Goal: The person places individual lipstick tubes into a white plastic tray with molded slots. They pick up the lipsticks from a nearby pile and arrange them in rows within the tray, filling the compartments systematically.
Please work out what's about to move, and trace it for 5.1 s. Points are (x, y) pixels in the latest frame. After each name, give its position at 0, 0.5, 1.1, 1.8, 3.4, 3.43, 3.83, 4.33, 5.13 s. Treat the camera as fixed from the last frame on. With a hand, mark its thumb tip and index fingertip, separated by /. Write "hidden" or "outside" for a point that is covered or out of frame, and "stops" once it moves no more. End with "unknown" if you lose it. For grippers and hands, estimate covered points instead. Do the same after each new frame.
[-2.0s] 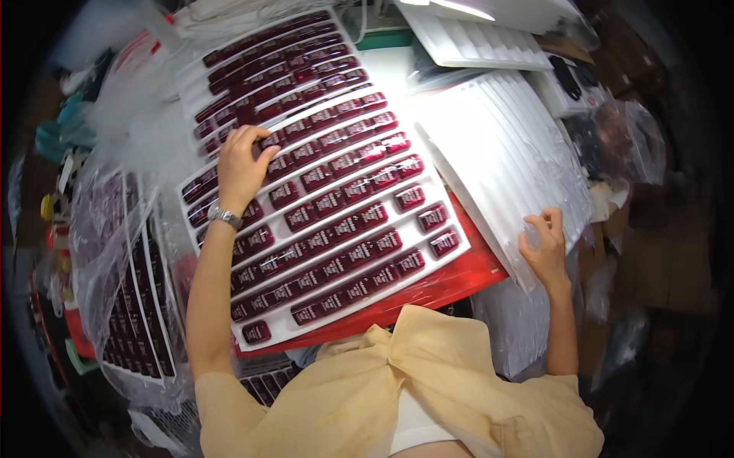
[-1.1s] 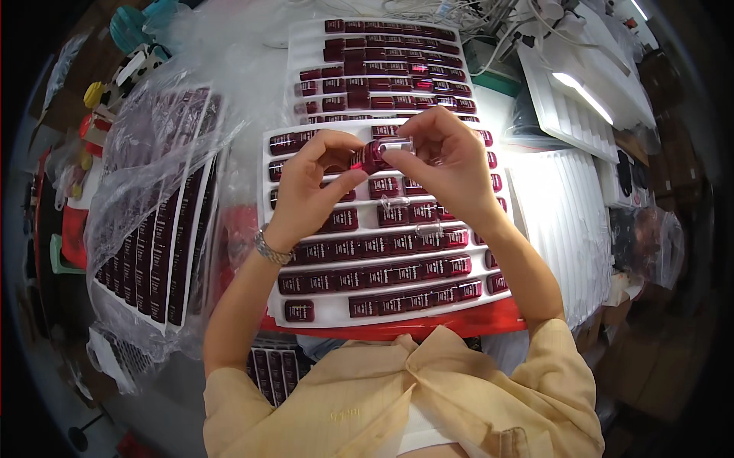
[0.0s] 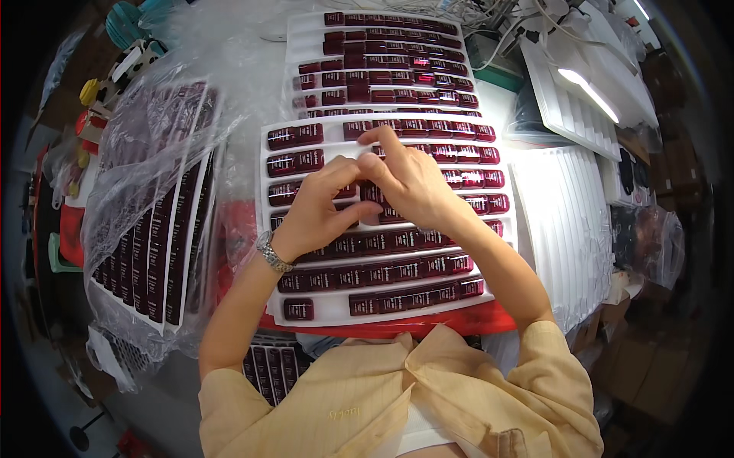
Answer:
burgundy lipstick tube: (369, 190) (361, 155) (361, 155) hidden hidden hidden hidden hidden hidden
burgundy lipstick tube: (310, 160) (308, 158) (361, 179) (281, 174) hidden hidden hidden hidden hidden
burgundy lipstick tube: (281, 139) (281, 139) (281, 139) (281, 139) (281, 139) (281, 139) (313, 123) (280, 138) (305, 143)
clear plastic insert: (397, 196) (398, 190) (371, 177) hidden hidden hidden hidden hidden hidden
clear plastic insert: (431, 229) (431, 229) (431, 229) (431, 229) (431, 229) (414, 182) hidden hidden hidden
left hand: (378, 211)/(377, 178) (315, 168)/(309, 143) (363, 198)/(356, 169) (283, 179)/(277, 156) (345, 175)/(340, 150) (355, 187)/(351, 160) (313, 136)/(310, 118) (271, 146)/(268, 131) (302, 165)/(301, 142)
right hand: (361, 155)/(376, 141) (401, 185)/(401, 179) (396, 209)/(394, 189) (412, 214)/(416, 194) (433, 143)/(425, 156) (415, 148)/(412, 161) (538, 240)/(551, 225) (545, 307)/(553, 301) (556, 285)/(574, 262)

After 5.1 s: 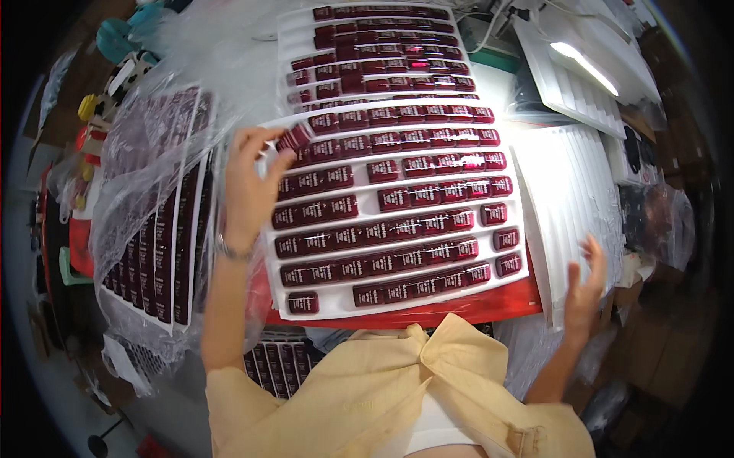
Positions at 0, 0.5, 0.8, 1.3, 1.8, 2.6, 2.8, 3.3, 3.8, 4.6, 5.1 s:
burgundy lipstick tube: (338, 177) (338, 177) (337, 179) (395, 232) (358, 172) stops
burgundy lipstick tube: (310, 182) (310, 182) (310, 182) (310, 182) (316, 183) (327, 186) (314, 177) (324, 180) stops
burgundy lipstick tube: (280, 190) (280, 190) (280, 190) (280, 190) (280, 190) (279, 188) (279, 187) (279, 186) (304, 195) (293, 187) (293, 187)
burgundy lipstick tube: (344, 206) (344, 206) (344, 206) (344, 206) (344, 206) (344, 206) (344, 206) (344, 206) (344, 206) (373, 224) (358, 204)
left hand: (294, 160)/(292, 138) (284, 136)/(283, 123) (331, 173)/(327, 154) (406, 241)/(402, 212) (346, 184)/(346, 156) (320, 197)/(319, 174) (314, 189)/(311, 169) (290, 200)/(282, 174) (317, 212)/(300, 187) (392, 240)/(370, 210) (354, 212)/(353, 188)
right hand: (564, 266)/(581, 241) (561, 282)/(567, 283) (575, 267)/(579, 277) (397, 211)/(412, 189) (570, 254)/(574, 242) (524, 260)/(555, 228) (563, 276)/(579, 259) (559, 197)/(562, 183) (398, 212)/(399, 192) (387, 225)/(390, 196) (555, 291)/(568, 278)

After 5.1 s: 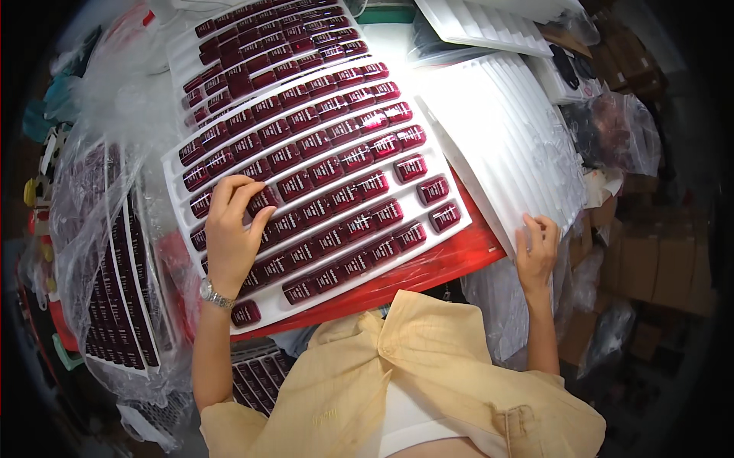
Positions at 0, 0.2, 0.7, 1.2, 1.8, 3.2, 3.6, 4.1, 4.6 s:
burgundy lipstick tube: hidden (226, 223) (215, 219) (225, 217) (238, 215) (238, 215) (238, 215) (238, 215) hidden
burgundy lipstick tube: (375, 183) (375, 183) hidden hidden hidden (372, 181) (401, 244) (385, 177) (386, 176)
burgundy lipstick tube: hidden hidden hidden hidden hidden hidden (349, 199) (356, 213) (363, 228)
left hand: (266, 210)/(256, 187) (224, 223)/(211, 205) (215, 234)/(205, 215) (275, 262)/(263, 237) (220, 242)/(203, 214) (380, 199)/(372, 174) (390, 260)/(400, 237) (386, 194)/(380, 172) (359, 233)/(356, 222)
right hand: (516, 232)/(527, 216) (529, 228)/(534, 218) (554, 204)/(562, 195) (299, 238)/(298, 192) (339, 173)/(323, 166) (556, 172)/(549, 179) (418, 271)/(416, 258) (497, 148)/(481, 146) (385, 206)/(384, 179)

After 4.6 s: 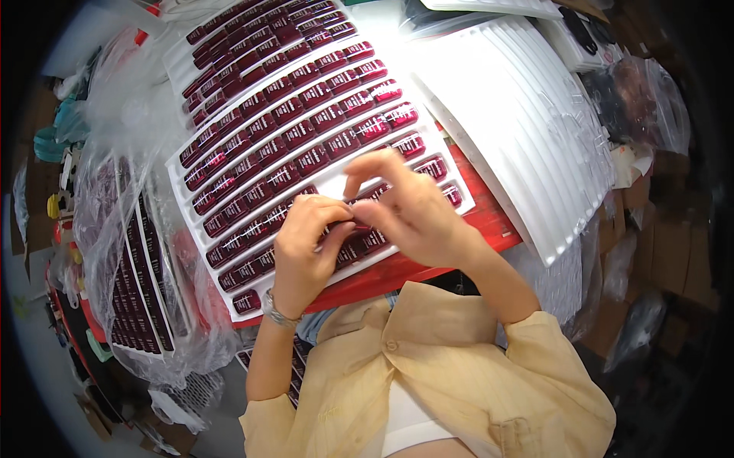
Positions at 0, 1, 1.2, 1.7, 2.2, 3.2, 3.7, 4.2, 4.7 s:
burgundy lipstick tube: (344, 218) (334, 185) (351, 175) stops
burgundy lipstick tube: hidden hidden hidden (314, 206) (337, 228) (321, 205) (314, 195) hidden hidden
burgundy lipstick tube: hidden hidden hidden hidden (277, 215) (300, 212) (282, 214) hidden hidden
left hand: (348, 222)/(342, 211) (342, 203)/(329, 179) (350, 186)/(332, 172) (318, 221)/(301, 196) (341, 241)/(325, 216) (311, 229)/(291, 205) (287, 222)/(272, 206) (278, 243)/(256, 225) (266, 241)/(250, 224)
right hand: (363, 194)/(362, 165) (533, 98)/(553, 76) (538, 112)/(546, 95) (448, 135)/(431, 124) (380, 216)/(369, 194) (423, 119)/(400, 126) (434, 92)/(404, 101) (307, 210)/(295, 188) (343, 191)/(335, 168)

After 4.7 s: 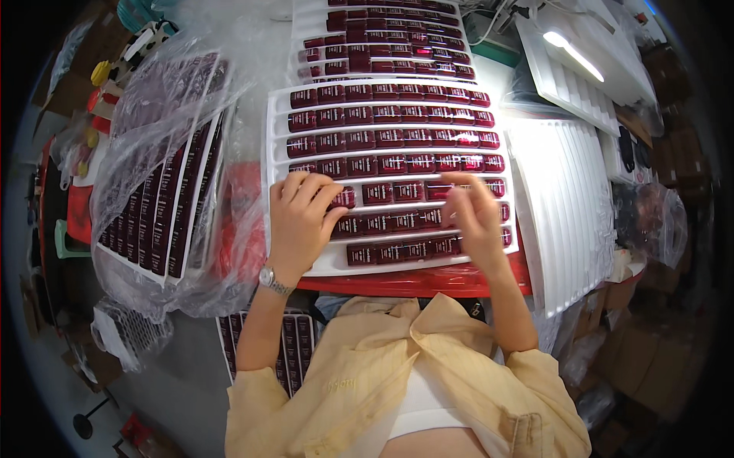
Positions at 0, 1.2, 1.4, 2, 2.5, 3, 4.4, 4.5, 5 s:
burgundy lipstick tube: hidden (332, 196) (323, 198) (316, 218) (321, 244) (308, 199) stops
burgundy lipstick tube: hidden (456, 217) (456, 217) (456, 217) (456, 217) (456, 217) (432, 220) (430, 216) (425, 203)
left hand: (344, 211)/(341, 190) (334, 209)/(333, 185) (324, 210)/(323, 188) (325, 228)/(316, 202) (335, 248)/(327, 226) (323, 208)/(316, 182) (438, 231)/(440, 215) (430, 229)/(433, 208) (422, 185)/(419, 195)
right hand: (443, 199)/(441, 179) (597, 195)/(611, 195) (595, 199)/(606, 194) (460, 205)/(453, 186) (478, 201)/(478, 178) (598, 194)/(603, 181) (509, 165)/(488, 180) (492, 164)/(473, 182) (481, 180)/(467, 189)

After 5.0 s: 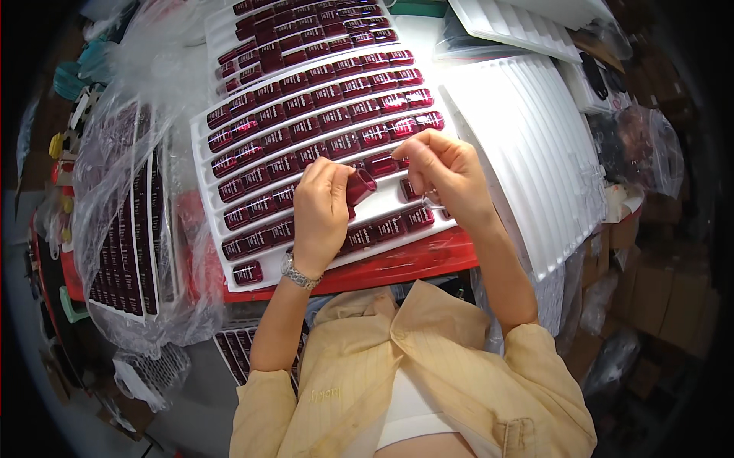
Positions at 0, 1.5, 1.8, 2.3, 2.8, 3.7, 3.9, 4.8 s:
burgundy lipstick tube: (359, 185) (348, 212) (367, 217) (355, 210) (348, 248) (302, 218) (326, 219) (333, 210)
clear plastic insert: (432, 198) hidden (374, 215) (358, 175) (352, 165) (410, 147) (388, 149) hidden
left hand: (348, 168)/(353, 178) (351, 225)/(345, 202) (364, 224)/(357, 201) (373, 228)/(359, 196) (357, 262)/(344, 237) (320, 223)/(297, 200) (340, 227)/(321, 201) (349, 225)/(341, 196)
right hand: (407, 145)/(395, 160) (380, 140)/(358, 155) (365, 144)/(343, 155) (394, 141)/(389, 121) (352, 180)/(358, 143) (415, 165)/(425, 140) (387, 166)/(407, 148) (553, 164)/(569, 142)

